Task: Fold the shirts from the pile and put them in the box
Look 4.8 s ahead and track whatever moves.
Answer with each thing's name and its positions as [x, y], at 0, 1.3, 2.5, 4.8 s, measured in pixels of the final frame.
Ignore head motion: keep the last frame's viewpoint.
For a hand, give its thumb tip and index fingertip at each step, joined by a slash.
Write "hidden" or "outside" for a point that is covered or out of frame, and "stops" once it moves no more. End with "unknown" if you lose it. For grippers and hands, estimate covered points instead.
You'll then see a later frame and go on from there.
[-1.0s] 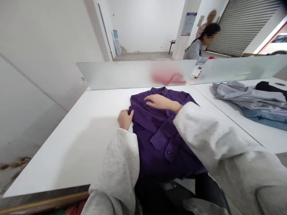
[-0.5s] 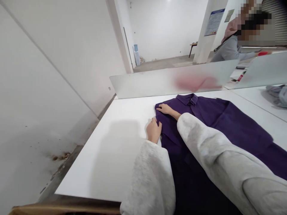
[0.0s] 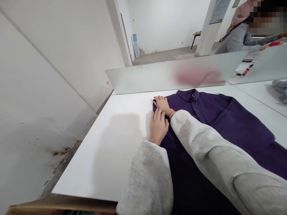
purple button-up shirt: [202, 140] [201, 144] [196, 143] [217, 153]
left hand: [167, 120]/[165, 112] [171, 126]/[167, 118] [166, 122]/[163, 115] [168, 205]/[163, 196]
right hand: [155, 102]/[155, 98] [162, 102]/[158, 98] [239, 124]/[236, 114] outside

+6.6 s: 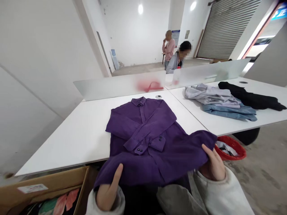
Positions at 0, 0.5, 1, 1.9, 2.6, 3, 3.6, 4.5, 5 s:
purple button-up shirt: [146, 140] [137, 105] [139, 114] [141, 119] [142, 119] [142, 120] [149, 126] [146, 129] [144, 131]
left hand: [118, 169]/[120, 165] [121, 97]/[116, 97] [128, 117]/[124, 114] [111, 136]/[107, 134] [108, 140]/[108, 143] [112, 139]/[111, 141] [119, 126]/[117, 128] [115, 117]/[114, 116] [129, 126]/[128, 120]
right hand: [201, 145]/[198, 143] [153, 89]/[153, 88] [147, 109]/[148, 107] [174, 119]/[174, 116] [180, 119]/[181, 122] [180, 119]/[180, 119] [188, 125]/[185, 117] [180, 116]/[179, 114] [160, 122]/[158, 117]

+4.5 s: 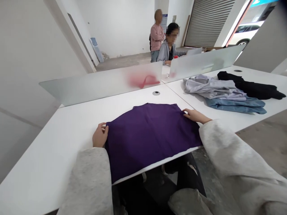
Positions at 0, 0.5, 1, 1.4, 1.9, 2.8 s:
left hand: [108, 126]/[106, 124] [127, 135]/[125, 126] [112, 133]/[109, 127] [160, 141]/[156, 128] [145, 148]/[137, 139] [173, 140]/[173, 132]
right hand: [185, 115]/[183, 112] [164, 124]/[160, 118] [176, 116]/[174, 110] [154, 143]/[146, 133] [164, 139]/[161, 130] [159, 142]/[152, 132]

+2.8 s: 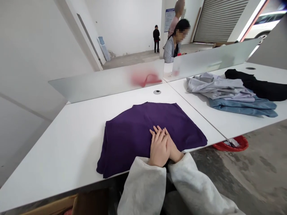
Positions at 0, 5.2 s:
purple button-up shirt: [147, 131] [142, 129]
right hand: [155, 140]/[148, 131] [169, 149]/[154, 141]

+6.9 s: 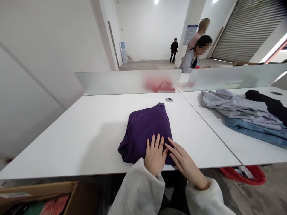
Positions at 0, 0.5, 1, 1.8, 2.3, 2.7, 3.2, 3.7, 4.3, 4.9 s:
purple button-up shirt: [147, 133] [145, 134] [146, 133] [146, 133] [147, 134] [144, 134] [148, 135] [147, 137] [154, 139] [147, 134]
left hand: [166, 149]/[164, 137] [167, 149]/[163, 138] [167, 150]/[163, 138] [169, 146]/[173, 137] [146, 125]/[144, 119] [123, 126]/[123, 123] [154, 119]/[153, 114] [136, 116]/[132, 113] [138, 116]/[137, 113] [131, 118]/[132, 112]
right hand: [170, 155]/[164, 143] [158, 131]/[153, 125] [157, 124]/[152, 120] [160, 112]/[157, 108] [155, 117]/[156, 109] [155, 116]/[156, 109] [156, 116]/[154, 110] [159, 113]/[158, 108] [159, 114]/[161, 111] [151, 114]/[152, 113]

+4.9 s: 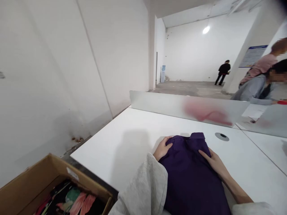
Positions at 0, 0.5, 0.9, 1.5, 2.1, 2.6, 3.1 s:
purple button-up shirt: [191, 174] [168, 201] outside outside outside outside hidden
left hand: [173, 145]/[174, 138] [132, 174]/[128, 160] unknown
right hand: [199, 150]/[198, 147] [170, 147]/[169, 140] [13, 175]/[29, 154] [53, 197]/[53, 192] outside outside outside

